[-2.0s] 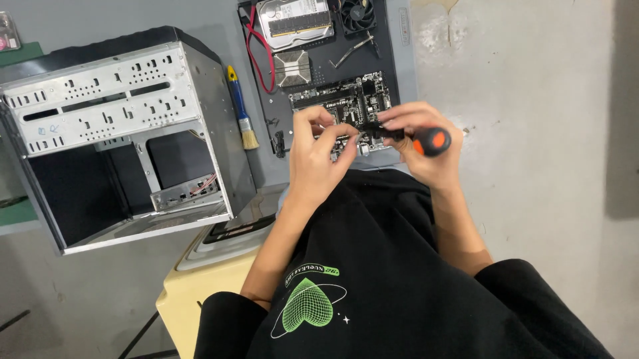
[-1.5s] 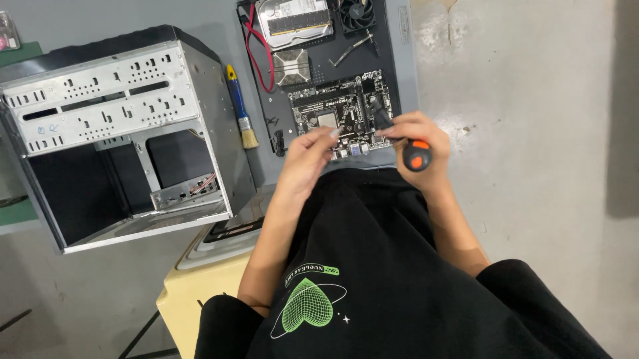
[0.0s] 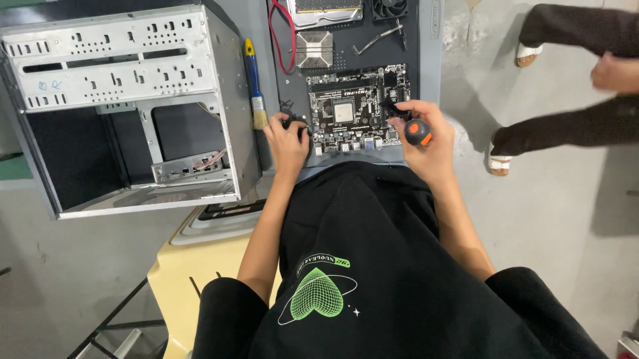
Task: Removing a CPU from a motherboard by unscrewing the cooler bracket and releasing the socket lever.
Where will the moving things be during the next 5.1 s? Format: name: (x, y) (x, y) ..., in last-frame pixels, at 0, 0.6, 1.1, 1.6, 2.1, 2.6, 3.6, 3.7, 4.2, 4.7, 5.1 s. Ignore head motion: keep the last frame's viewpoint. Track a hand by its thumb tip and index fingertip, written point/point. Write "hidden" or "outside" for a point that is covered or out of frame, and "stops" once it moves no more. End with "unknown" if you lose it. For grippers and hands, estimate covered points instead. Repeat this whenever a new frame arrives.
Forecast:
black and orange screwdriver: (414, 130) (385, 141) (379, 140) (394, 129) (401, 127) (407, 124) (443, 156) (420, 169) (328, 175) (270, 140) (276, 129)
black plastic cooler bracket: (391, 108) (363, 121) (307, 114) (300, 120) (303, 117) (303, 118) (303, 125) stops
left hand: (302, 132)/(301, 131) (347, 126)/(355, 124) (315, 120)/(313, 120) (299, 129)/(293, 127) (303, 126)/(297, 128) (305, 126)/(296, 128) (307, 152)/(307, 153) (324, 157)/(328, 157) (322, 159)/(337, 159) (275, 153)/(266, 136) (277, 141)/(269, 125)
right hand: (399, 120)/(402, 110) (367, 137)/(379, 128) (379, 141)/(365, 133) (384, 130)/(381, 125) (393, 128)/(392, 124) (398, 125)/(396, 121) (416, 166)/(416, 137) (394, 194)/(392, 157) (336, 195)/(323, 190) (390, 160)/(386, 151) (387, 167)/(387, 159)

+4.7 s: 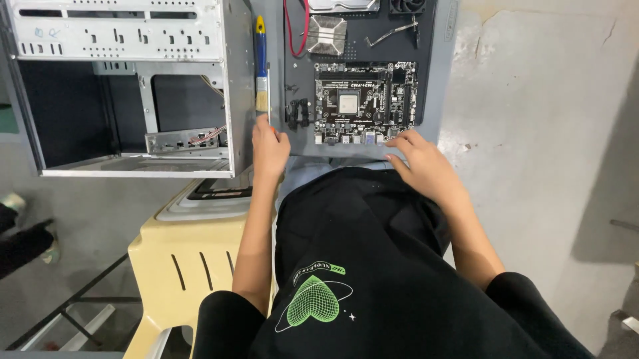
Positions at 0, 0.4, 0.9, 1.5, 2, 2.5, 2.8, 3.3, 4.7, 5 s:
black and orange screwdriver: (272, 124) (279, 113) (278, 109) (281, 107) stops
left hand: (275, 137)/(267, 119) (278, 126)/(272, 108) (281, 120)/(273, 101) (281, 118)/(277, 103) (280, 118)/(277, 103) (279, 119)/(275, 102) (280, 119)/(276, 103) (282, 120)/(277, 104) (286, 126)/(284, 111) (285, 125)/(283, 111)

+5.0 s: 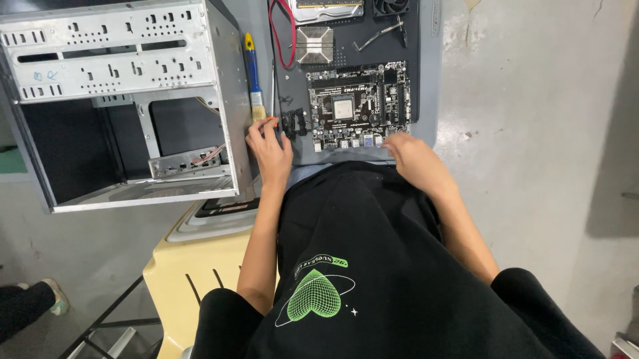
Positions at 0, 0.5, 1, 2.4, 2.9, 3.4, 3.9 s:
black motherboard with CPU: (359, 106) (359, 106) (359, 106) (359, 106) (358, 107) (365, 109) (374, 103)
left hand: (281, 136)/(277, 122) (276, 144)/(277, 149) (305, 121)/(307, 109) (312, 101)/(304, 97) (310, 97)/(309, 101) (311, 98)/(312, 103) (305, 94)/(304, 92)
right hand: (387, 147)/(385, 147) (413, 129)/(403, 143) (418, 109)/(421, 100) (406, 106)/(410, 116) (407, 108)/(410, 115) (416, 110)/(418, 115) (439, 108)/(438, 108)

